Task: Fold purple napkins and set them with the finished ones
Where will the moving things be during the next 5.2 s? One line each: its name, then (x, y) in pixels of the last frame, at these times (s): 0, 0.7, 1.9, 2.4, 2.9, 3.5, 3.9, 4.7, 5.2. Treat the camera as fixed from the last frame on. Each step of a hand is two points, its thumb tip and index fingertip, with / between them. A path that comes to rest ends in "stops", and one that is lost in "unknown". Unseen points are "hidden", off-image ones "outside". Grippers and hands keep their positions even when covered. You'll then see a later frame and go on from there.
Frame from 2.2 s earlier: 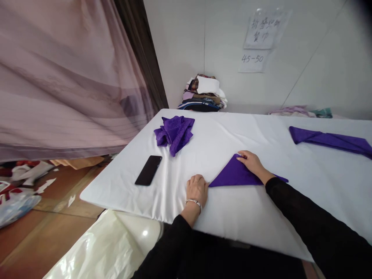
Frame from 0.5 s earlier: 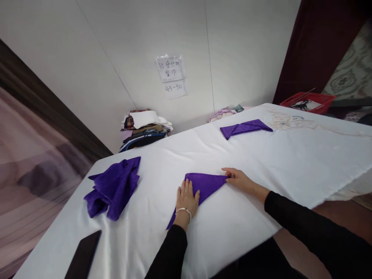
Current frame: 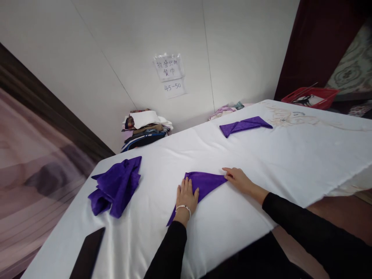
purple triangular folded napkin: (199, 187) (200, 186) (199, 188) (199, 188) (198, 188) (203, 206) (204, 203) (208, 188) (209, 189)
right hand: (226, 176)/(221, 171) (233, 174)/(228, 168) (184, 194)/(182, 180) (200, 182)/(197, 171) (196, 214)/(189, 193) (197, 247)/(183, 244) (203, 232)/(195, 232) (217, 177)/(215, 166) (218, 176)/(216, 165)

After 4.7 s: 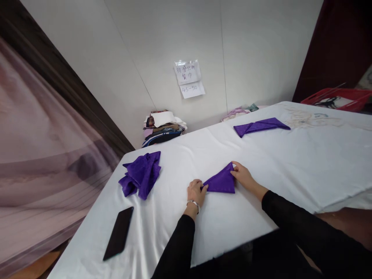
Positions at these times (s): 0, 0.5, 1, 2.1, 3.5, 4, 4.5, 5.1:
left hand: (206, 186)/(205, 189) (205, 190)/(204, 186) (203, 189)/(205, 191) (205, 190)/(204, 192) (201, 186)/(202, 184) (235, 182)/(227, 170) (235, 181)/(230, 171) (227, 183)/(214, 173)
right hand: (232, 172)/(230, 162) (232, 171)/(231, 161) (232, 171)/(230, 162) (228, 164)/(225, 157) (227, 162)/(227, 164) (227, 161)/(228, 162) (212, 178)/(206, 171) (211, 171)/(209, 165)

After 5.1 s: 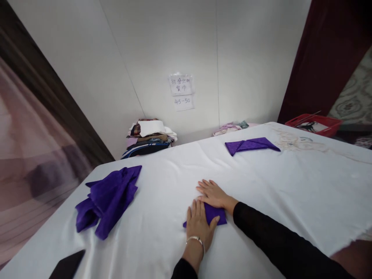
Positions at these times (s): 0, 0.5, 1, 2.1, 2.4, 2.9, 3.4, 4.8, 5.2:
purple triangular folded napkin: (210, 213) (207, 212) (212, 216) (212, 214) (213, 213) (211, 212) (210, 215) (207, 216) (211, 229)
left hand: (216, 216)/(202, 200) (201, 224)/(186, 210) (208, 203)/(198, 194) (185, 212)/(179, 203) (204, 199)/(197, 192) (197, 205)/(191, 196) (195, 208)/(191, 196) (198, 215)/(196, 214) (204, 230)/(196, 218)
right hand: (198, 198)/(196, 188) (199, 193)/(198, 183) (201, 195)/(200, 185) (206, 188)/(207, 178) (206, 189)/(207, 178) (207, 185)/(208, 176) (192, 209)/(190, 195) (208, 184)/(205, 180) (217, 236)/(214, 211)

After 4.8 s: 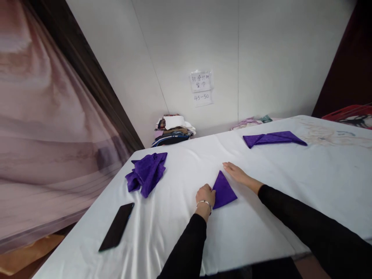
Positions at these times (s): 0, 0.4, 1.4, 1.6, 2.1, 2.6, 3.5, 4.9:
purple triangular folded napkin: (222, 193) (225, 202) (229, 196) (230, 195) (227, 195) (224, 194) (224, 191) (224, 191)
left hand: (214, 191)/(212, 191) (218, 203)/(212, 194) (219, 182)/(216, 179) (223, 186)/(218, 176) (220, 186)/(217, 177) (207, 178)/(205, 172) unknown
right hand: (223, 167)/(221, 165) (230, 206)/(228, 189) (231, 183)/(226, 173) (231, 184)/(226, 174) (218, 194)/(219, 179) (219, 194)/(221, 179) (227, 220)/(221, 198) (245, 203)/(237, 197)

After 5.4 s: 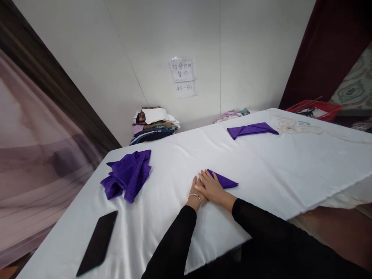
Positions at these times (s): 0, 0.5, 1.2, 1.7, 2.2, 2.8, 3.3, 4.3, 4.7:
purple triangular folded napkin: (216, 182) (214, 182) (216, 182) (212, 182) stops
left hand: (212, 191)/(213, 177) (213, 185)/(211, 175) (212, 184)/(207, 174) (213, 187)/(211, 175) (211, 187)/(209, 174) (202, 192)/(193, 183) (211, 179)/(202, 171) (207, 175)/(202, 168) (203, 177)/(197, 171)
right hand: (196, 186)/(198, 174) (218, 193)/(219, 176) (229, 195)/(228, 178) (210, 187)/(210, 170) (202, 182)/(202, 169) (202, 186)/(202, 171) (206, 184)/(201, 171) (206, 184)/(201, 173) (206, 181)/(202, 171)

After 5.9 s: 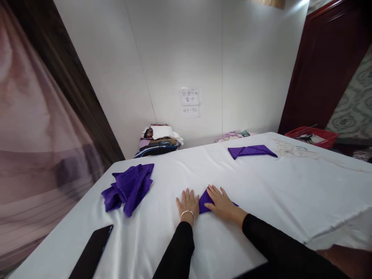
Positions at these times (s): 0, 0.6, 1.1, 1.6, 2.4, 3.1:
purple triangular folded napkin: (208, 203) (212, 201) (211, 203) (213, 214) (233, 213) (243, 203)
right hand: (207, 205)/(207, 190) (222, 206)/(222, 192) (218, 200)/(215, 184) (218, 206)/(213, 197) (234, 205)/(232, 203) (248, 196)/(240, 189)

